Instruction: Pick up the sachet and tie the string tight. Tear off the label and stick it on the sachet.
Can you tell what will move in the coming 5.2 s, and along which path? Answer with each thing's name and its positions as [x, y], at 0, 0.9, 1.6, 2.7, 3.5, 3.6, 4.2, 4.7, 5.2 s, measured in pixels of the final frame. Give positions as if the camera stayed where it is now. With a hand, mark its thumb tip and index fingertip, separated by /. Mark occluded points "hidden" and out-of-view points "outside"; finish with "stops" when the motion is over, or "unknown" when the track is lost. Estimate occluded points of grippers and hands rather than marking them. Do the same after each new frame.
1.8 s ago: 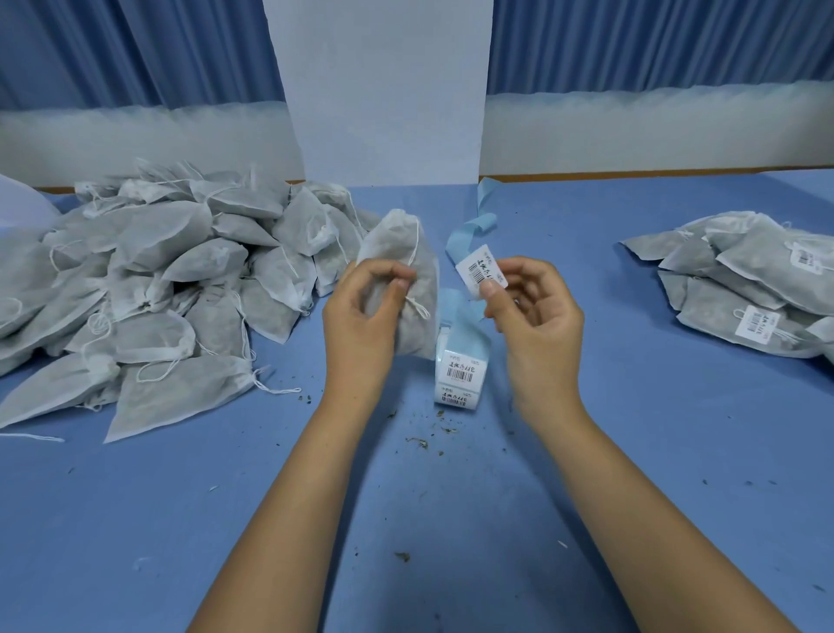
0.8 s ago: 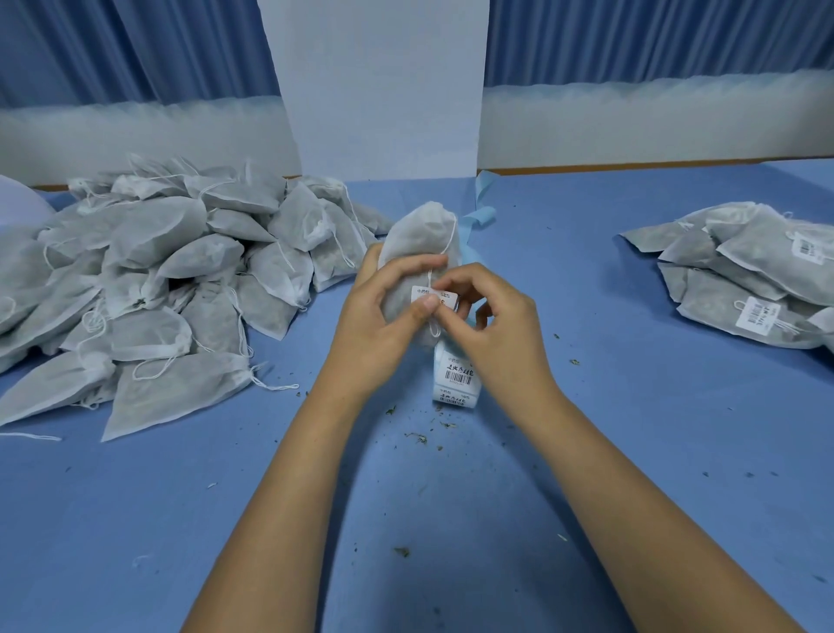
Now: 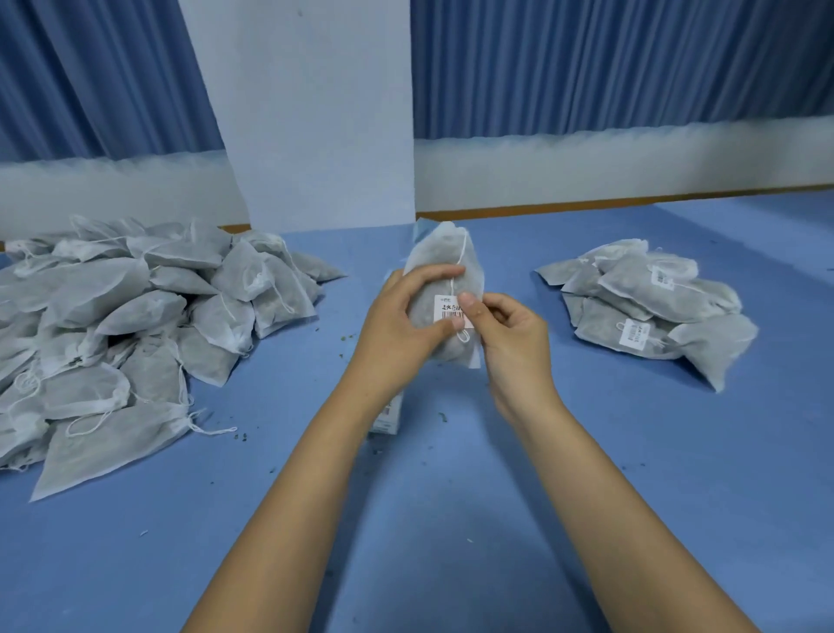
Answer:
white drawstring sachet: [446, 290] [604, 379] stops
white drawstring sachet: [205, 355] [205, 355] [195, 354] [321, 351] [320, 386] [318, 385] [311, 394] [323, 403] [331, 394]
left hand: [462, 321]/[463, 270] [595, 342]/[594, 336] [234, 379]/[228, 357] [287, 301]/[310, 299] [354, 333]/[363, 340] [353, 332]/[360, 339] [352, 340]/[359, 325] [372, 353]/[379, 351] [361, 332]/[362, 337]
right hand: [460, 296]/[455, 308] [572, 351]/[572, 349] [280, 350]/[267, 349] [309, 372]/[303, 343] [378, 339]/[374, 338] [390, 332]/[387, 337] [373, 349]/[374, 356] [390, 331]/[389, 334] [374, 333]/[376, 334]

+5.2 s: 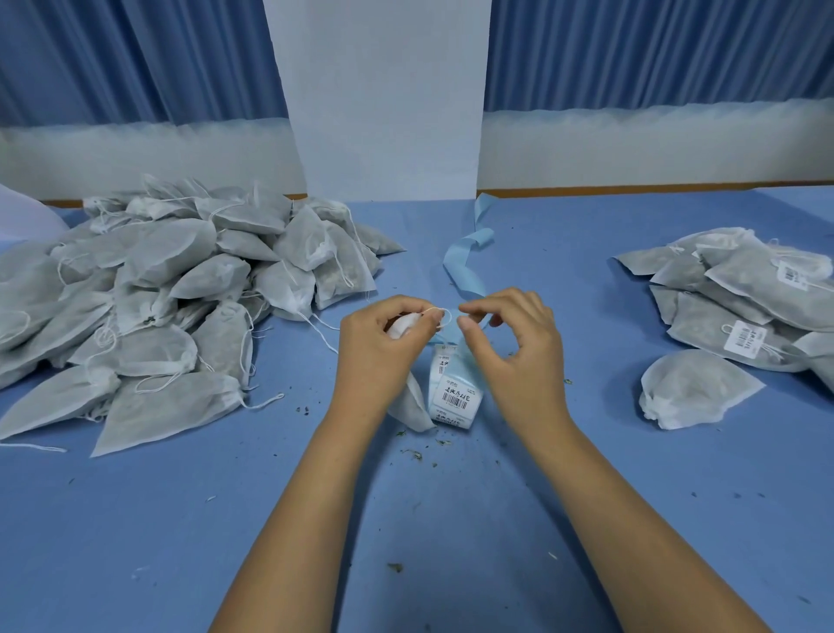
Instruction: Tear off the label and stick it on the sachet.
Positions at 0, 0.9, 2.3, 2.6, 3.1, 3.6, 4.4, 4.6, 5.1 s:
white drawstring sachet: [407, 378] [379, 393] [357, 285] [414, 312] [445, 328] [435, 329] [381, 286] [426, 301] [403, 299]
roll of barcode labels on blue backing: [453, 390] [453, 390] [453, 390] [454, 385] [467, 378] [462, 375] [462, 366] [480, 374] [480, 374]
white barcode label: hidden hidden hidden [453, 373] [462, 362] [457, 360] [425, 287] [460, 320] [458, 327]
left hand: [440, 312]/[442, 318] [424, 318]/[436, 333] [379, 307]/[358, 273] [430, 336]/[433, 333] [470, 375]/[467, 344] [447, 345]/[454, 348] [411, 289]/[394, 293] [454, 314]/[427, 306] [444, 316]/[411, 284]
right hand: [458, 315]/[458, 316] [505, 303]/[499, 307] [479, 393]/[506, 412] [461, 362]/[456, 374] [469, 330]/[459, 359] [467, 366]/[457, 362] [473, 316]/[483, 334] [481, 294]/[459, 339] [488, 289]/[472, 321]

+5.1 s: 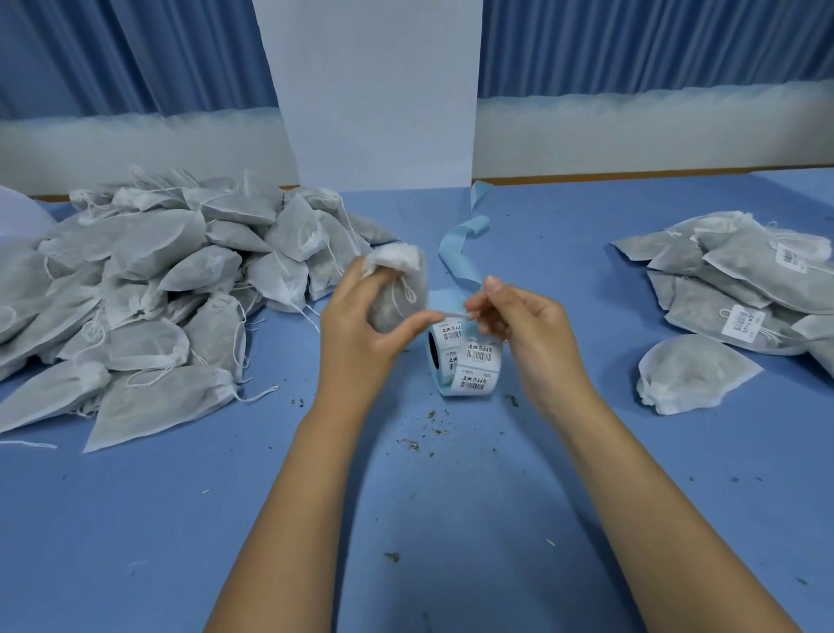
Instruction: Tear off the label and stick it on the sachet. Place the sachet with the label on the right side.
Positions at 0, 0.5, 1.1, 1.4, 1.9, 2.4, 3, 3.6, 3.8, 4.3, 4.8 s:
white drawstring sachet: [396, 287] [400, 288] [408, 305] [442, 314] [448, 314] [466, 314] [591, 283] [796, 234] stops
white drawstring sachet: [278, 278] [278, 278] [278, 278] [278, 278] [278, 278] [278, 278] [278, 278] [278, 278] [278, 278] [278, 278] [297, 294]
white barcode label: [452, 315] [453, 316] [461, 300] [450, 313] [451, 309] [470, 304] [672, 271] hidden hidden hidden hidden
left hand: [438, 304]/[404, 271] [443, 307]/[405, 261] [422, 303]/[413, 251] [458, 331]/[462, 263] [454, 313]/[461, 263] [456, 290]/[393, 227] [651, 257]/[643, 285] [698, 273]/[680, 276] [595, 258]/[614, 257] [285, 307]/[285, 322] [316, 277]/[324, 275]
right hand: [483, 275]/[467, 308] [462, 307]/[465, 299] [473, 295]/[490, 277] [459, 304]/[475, 286] [451, 304]/[494, 283] [477, 296]/[477, 306] [659, 303]/[635, 310] [677, 310]/[669, 309] [572, 285]/[566, 281] [339, 314]/[322, 315] [342, 319]/[334, 295]

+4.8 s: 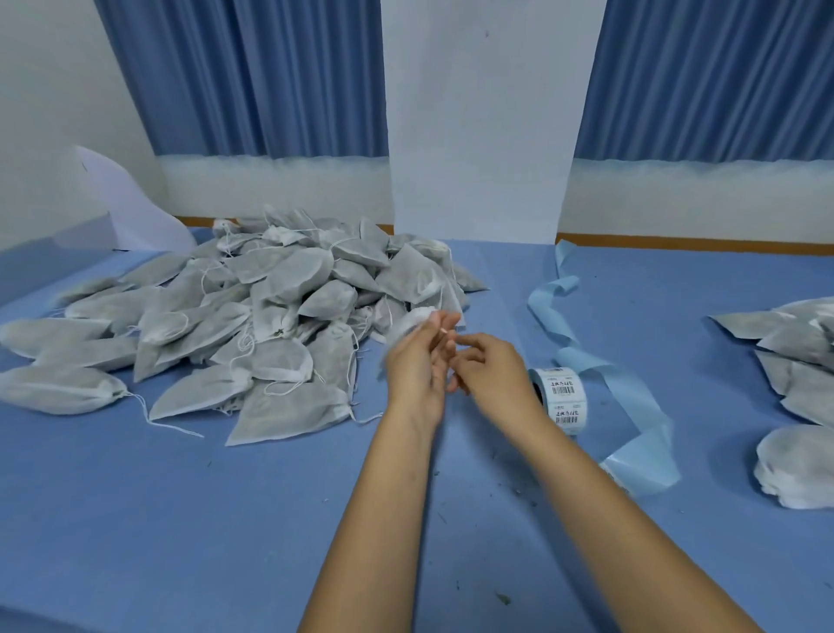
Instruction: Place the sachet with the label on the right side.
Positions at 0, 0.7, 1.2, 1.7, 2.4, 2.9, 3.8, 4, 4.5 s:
white drawstring sachet: [410, 333] [523, 377] [506, 397] [501, 390] [495, 382] [494, 383] [491, 384] [491, 394] [475, 387]
left hand: [437, 321]/[446, 320] [551, 341]/[542, 340] [538, 345]/[557, 354] [556, 386]/[564, 381] [544, 362]/[554, 365] [550, 364]/[572, 371] [541, 359]/[554, 360] [521, 371]/[537, 360] [451, 326]/[464, 330]
right hand: [457, 361]/[450, 339] [572, 340]/[569, 345] [606, 341]/[602, 340] [574, 369]/[575, 372] [556, 379]/[557, 389] [555, 368]/[569, 376] [605, 349]/[607, 354] [626, 342]/[630, 337] [524, 399]/[536, 377]

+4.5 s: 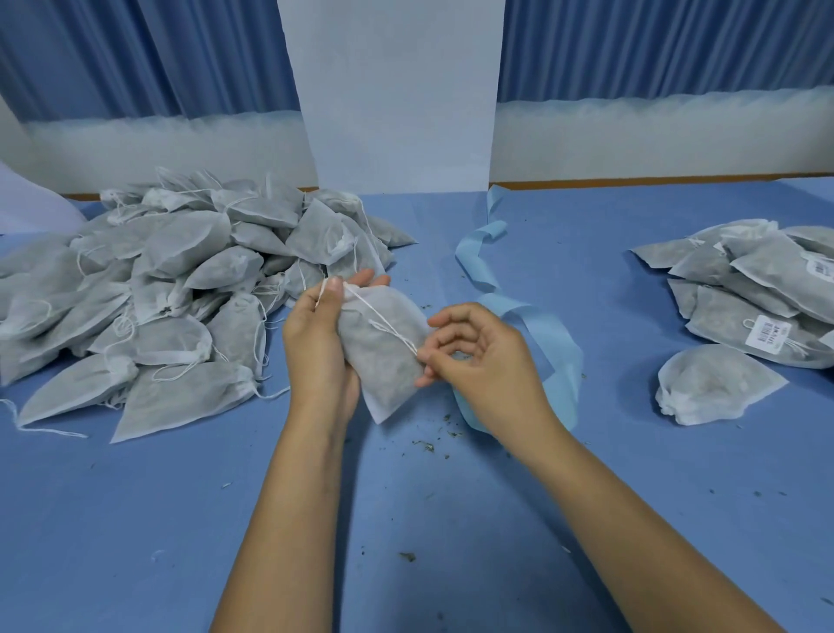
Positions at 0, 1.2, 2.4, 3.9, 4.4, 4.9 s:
white drawstring sachet: [383, 346] [427, 296] [408, 285] [373, 281] [389, 284] [426, 317]
white barcode label: hidden hidden [453, 312] [429, 305] [495, 309] [480, 299]
left hand: [342, 283]/[358, 285] [416, 334]/[455, 331] [455, 319]/[442, 293] [407, 297]/[411, 293] [422, 296]/[428, 280] [431, 312]/[421, 300]
right hand: [423, 352]/[431, 328] [539, 425]/[537, 412] [467, 326]/[455, 330] [477, 315]/[483, 342] [508, 304]/[495, 318] [488, 299]/[487, 316]

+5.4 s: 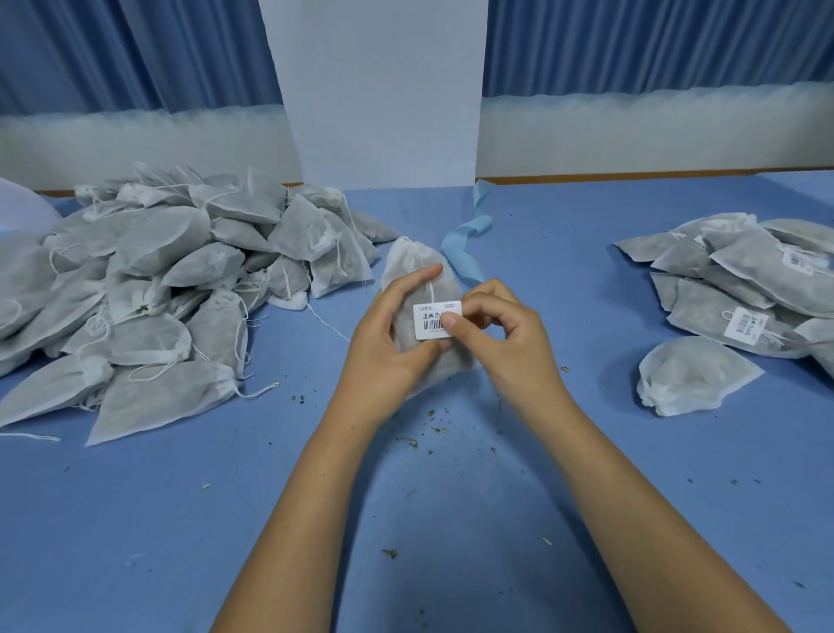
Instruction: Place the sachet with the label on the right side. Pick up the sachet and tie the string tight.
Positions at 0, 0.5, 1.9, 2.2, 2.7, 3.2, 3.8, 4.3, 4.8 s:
white drawstring sachet: [425, 313] [430, 311] outside outside hidden hidden hidden hidden hidden
white drawstring sachet: [218, 329] [218, 329] [218, 329] [218, 329] [218, 329] [272, 316] [402, 359] [407, 335] [357, 348]
white barcode label: [438, 320] [443, 325] outside outside hidden hidden hidden hidden hidden
left hand: [450, 337]/[443, 267] [438, 327]/[454, 281] [698, 290]/[663, 278] [653, 312]/[679, 322] [297, 306]/[320, 305] [281, 342]/[279, 325] [418, 315]/[411, 282] [379, 327]/[408, 316] [390, 313]/[389, 326]
right hand: [441, 320]/[448, 325] [436, 327]/[455, 346] [816, 325]/[797, 321] [647, 338]/[651, 333] [316, 330]/[293, 322] [305, 336]/[313, 324] [411, 314]/[414, 333] [418, 331]/[408, 325] [447, 317]/[439, 316]

